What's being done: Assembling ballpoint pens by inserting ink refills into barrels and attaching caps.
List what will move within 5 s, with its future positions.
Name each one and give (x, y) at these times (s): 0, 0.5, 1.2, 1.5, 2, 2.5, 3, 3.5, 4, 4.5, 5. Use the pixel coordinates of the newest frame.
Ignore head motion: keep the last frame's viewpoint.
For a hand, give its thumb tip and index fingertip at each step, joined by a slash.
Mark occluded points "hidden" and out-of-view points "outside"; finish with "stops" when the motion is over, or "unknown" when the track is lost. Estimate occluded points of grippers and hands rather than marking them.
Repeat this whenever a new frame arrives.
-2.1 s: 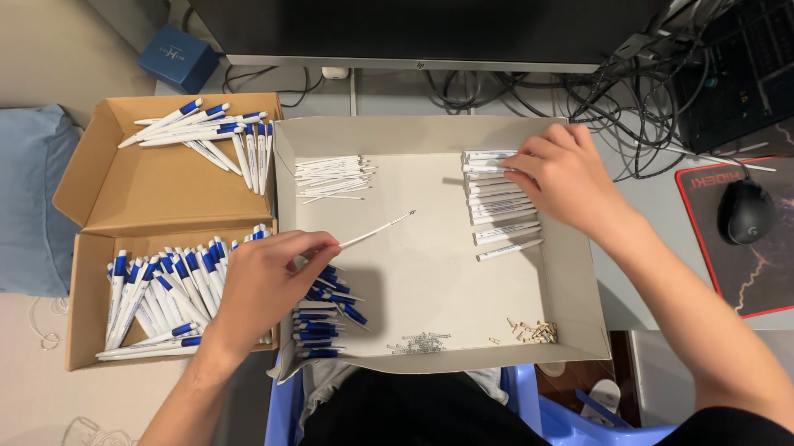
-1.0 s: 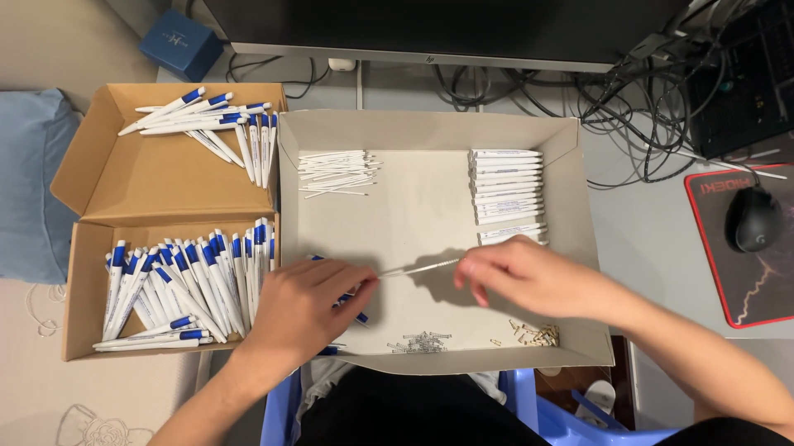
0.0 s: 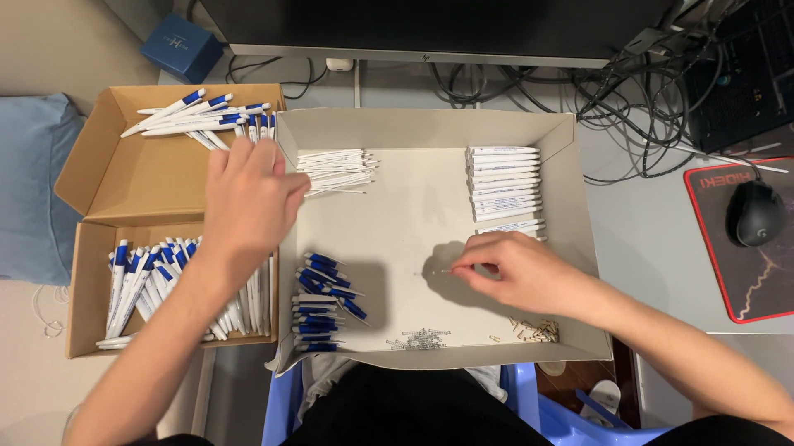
small metal spring: (438, 273) (436, 296) hidden hidden hidden hidden hidden hidden hidden hidden hidden
white pen barrel: hidden hidden hidden hidden (194, 239) (394, 240) (441, 228) (443, 231) (438, 239) stops
blue pen cap with white clicker: hidden hidden hidden hidden (147, 204) (324, 257) (387, 233) (391, 237) hidden hidden hidden
left hand: (303, 182)/(298, 190) (301, 154)/(302, 157) (251, 239)/(241, 232) (260, 242)/(247, 234) (170, 224)/(134, 175) (339, 265)/(331, 257) (390, 238)/(401, 229) (393, 253)/(399, 233) (395, 244)/(400, 233) (400, 250)/(402, 243) (399, 245)/(384, 267)
right hand: (464, 271)/(457, 280) (460, 298)/(456, 300) (447, 318)/(452, 325) (445, 331)/(452, 333) (445, 340)/(440, 345) (449, 262)/(427, 262) (458, 230)/(444, 223) (459, 230)/(464, 244) (456, 245)/(459, 254) (454, 244)/(463, 250) (455, 238)/(467, 246)

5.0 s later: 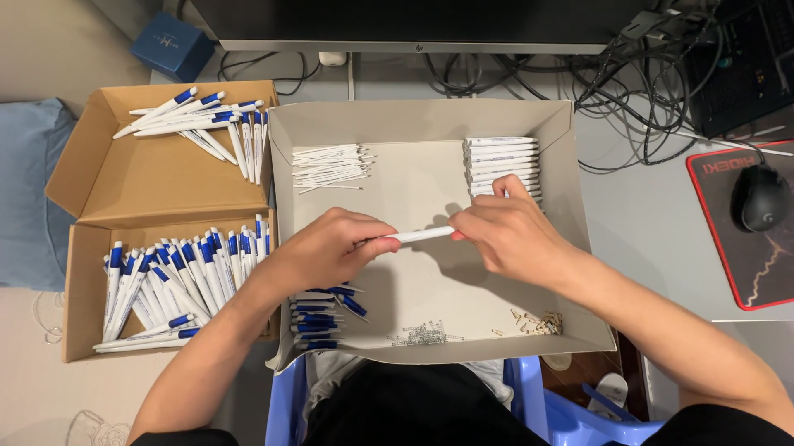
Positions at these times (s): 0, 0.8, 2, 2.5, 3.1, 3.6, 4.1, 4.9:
white pen barrel: (433, 233) (440, 218) (445, 220) (445, 220) (443, 220) (446, 220) (448, 223) (449, 227)
left hand: (397, 238)/(383, 262) (393, 230)/(401, 219) (387, 227)/(396, 216) (387, 227)/(397, 214) (386, 228)/(397, 215) (385, 233)/(396, 217) (385, 235)/(394, 221) (387, 238)/(396, 225)
right hand: (454, 231)/(466, 238) (457, 218)/(457, 219) (453, 223)/(453, 218) (450, 224)/(452, 221) (448, 226)/(449, 220) (453, 226)/(454, 220) (454, 231)/(458, 224) (450, 230)/(453, 233)

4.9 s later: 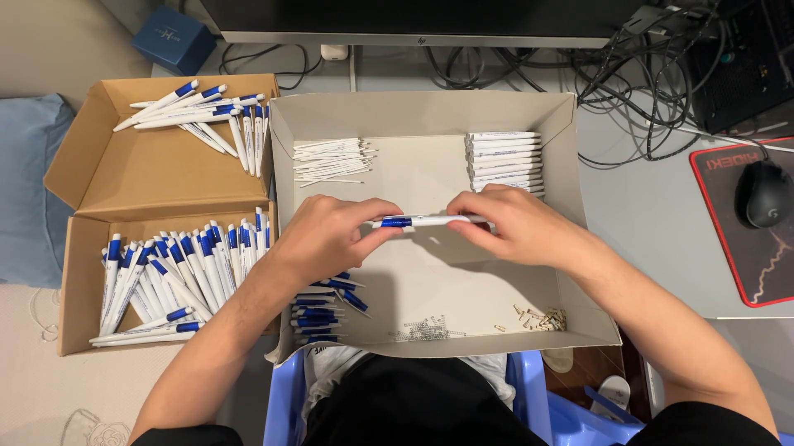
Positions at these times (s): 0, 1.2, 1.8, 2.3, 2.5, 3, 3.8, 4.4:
white pen barrel: (452, 219) (469, 205) (448, 216) (446, 230) (445, 230) (453, 224) (489, 218) (504, 187)
blue pen cap with white clicker: (393, 223) (389, 204) (384, 218) (392, 233) (392, 234) (384, 227) (321, 231) (286, 231)
white ink refill: hidden hidden hidden hidden hidden (406, 229) (392, 229) (359, 226)
small metal spring: hidden hidden hidden hidden hidden hidden (430, 227) (397, 221)
left hand: (389, 230)/(398, 217) (384, 215)/(391, 198) (386, 226)/(399, 216) (396, 241)/(404, 235) (395, 242)/(403, 236) (385, 232)/(397, 228) (327, 234)/(345, 230) (297, 238)/(309, 236)
right hand: (453, 222)/(455, 226) (465, 216)/(461, 204) (451, 220)/(439, 217) (448, 234)/(432, 228) (447, 235)/(432, 230) (454, 230)/(440, 226) (492, 223)/(474, 214) (508, 188)/(507, 185)

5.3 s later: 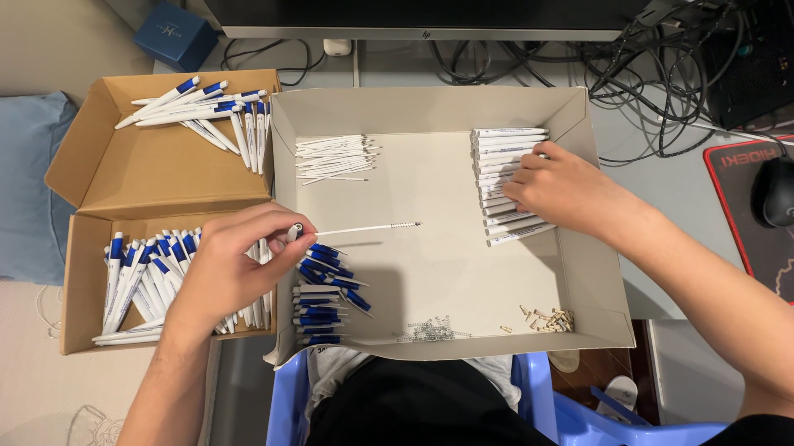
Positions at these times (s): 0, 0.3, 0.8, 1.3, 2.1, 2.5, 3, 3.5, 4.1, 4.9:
blue pen cap with white clicker: (294, 232) (294, 232) (298, 234) (299, 234) (298, 230) (279, 199) (283, 210) (289, 217) (264, 208) (301, 222)
white ink refill: (365, 229) (366, 229) (370, 233) (367, 235) (369, 227) (351, 195) (352, 207) (355, 216) (342, 163) hidden
small metal spring: (403, 224) (404, 227) (405, 231) (402, 235) (446, 245) (439, 300) hidden hidden hidden hidden
left hand: (303, 239)/(314, 238) (304, 240)/(315, 239) (307, 242)/(320, 241) (308, 242)/(320, 240) (311, 229)/(324, 229) (290, 199)/(298, 203) (290, 210)/(300, 213) (297, 218)/(307, 219) (275, 209)/(281, 204) (304, 226)/(316, 210)
right hand: (520, 207)/(523, 197) (517, 246)/(532, 222) (510, 229)/(530, 217) (508, 233)/(532, 223) (465, 246)/(458, 250) (459, 298)/(461, 302) (449, 327)/(451, 325) (433, 244)/(426, 233) (392, 166)/(388, 167) (479, 306)/(489, 298)

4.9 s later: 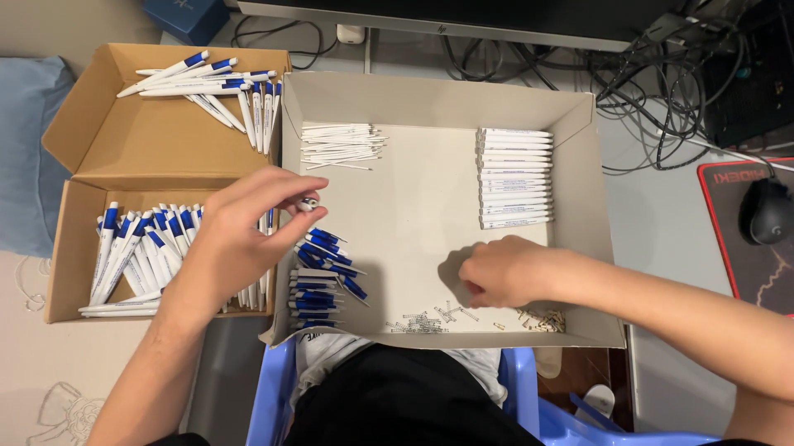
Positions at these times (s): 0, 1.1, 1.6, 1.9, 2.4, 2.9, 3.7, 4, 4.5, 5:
blue pen cap with white clicker: (308, 203) (419, 248) (411, 252) (354, 261) (319, 279) (315, 281) (315, 281) (315, 281) (315, 281) hidden
white ballpoint pen with blue cap: hidden hidden hidden hidden hidden hidden hidden (218, 231) (414, 209) (441, 229)
left hand: (311, 207)/(325, 192) (405, 253)/(417, 247) (391, 257)/(400, 249) (351, 265)/(348, 255) (290, 297)/(286, 308) (227, 224)/(228, 215) (253, 231)/(251, 203) (214, 216)/(206, 182) (382, 223)/(375, 204) (408, 245)/(412, 223)
right hand: (475, 302)/(485, 295) (438, 261)/(422, 246) (438, 260)/(423, 250) (478, 247)/(464, 248) (537, 275)/(528, 280) (566, 277)/(564, 287) (539, 297)/(556, 296) (518, 281)/(525, 270) (501, 200)/(471, 166) (469, 228)/(459, 237)

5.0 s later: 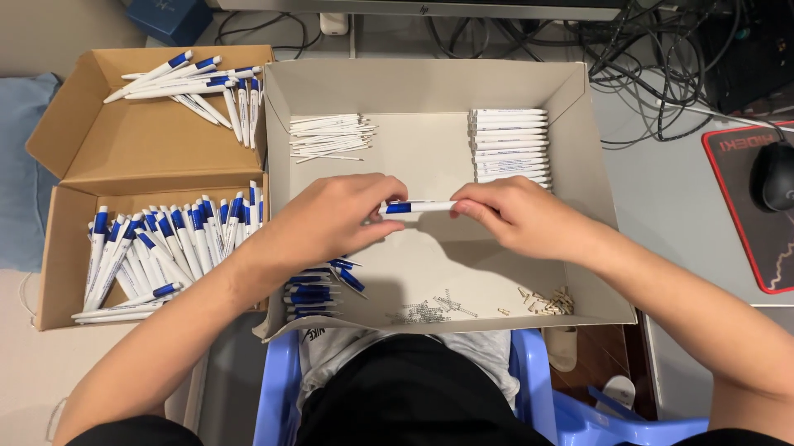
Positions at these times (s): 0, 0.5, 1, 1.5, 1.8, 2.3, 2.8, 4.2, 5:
left hand: (398, 226)/(400, 203) (399, 224)/(403, 214) (396, 224)/(393, 244) (402, 222)/(401, 209) stops
right hand: (460, 205)/(451, 216) (457, 216)/(465, 229) (458, 215)/(474, 226) (454, 208)/(472, 220) (454, 206)/(459, 211) (456, 212)/(455, 198) (454, 211)/(455, 205) (452, 211)/(459, 216) (452, 217)/(459, 214)

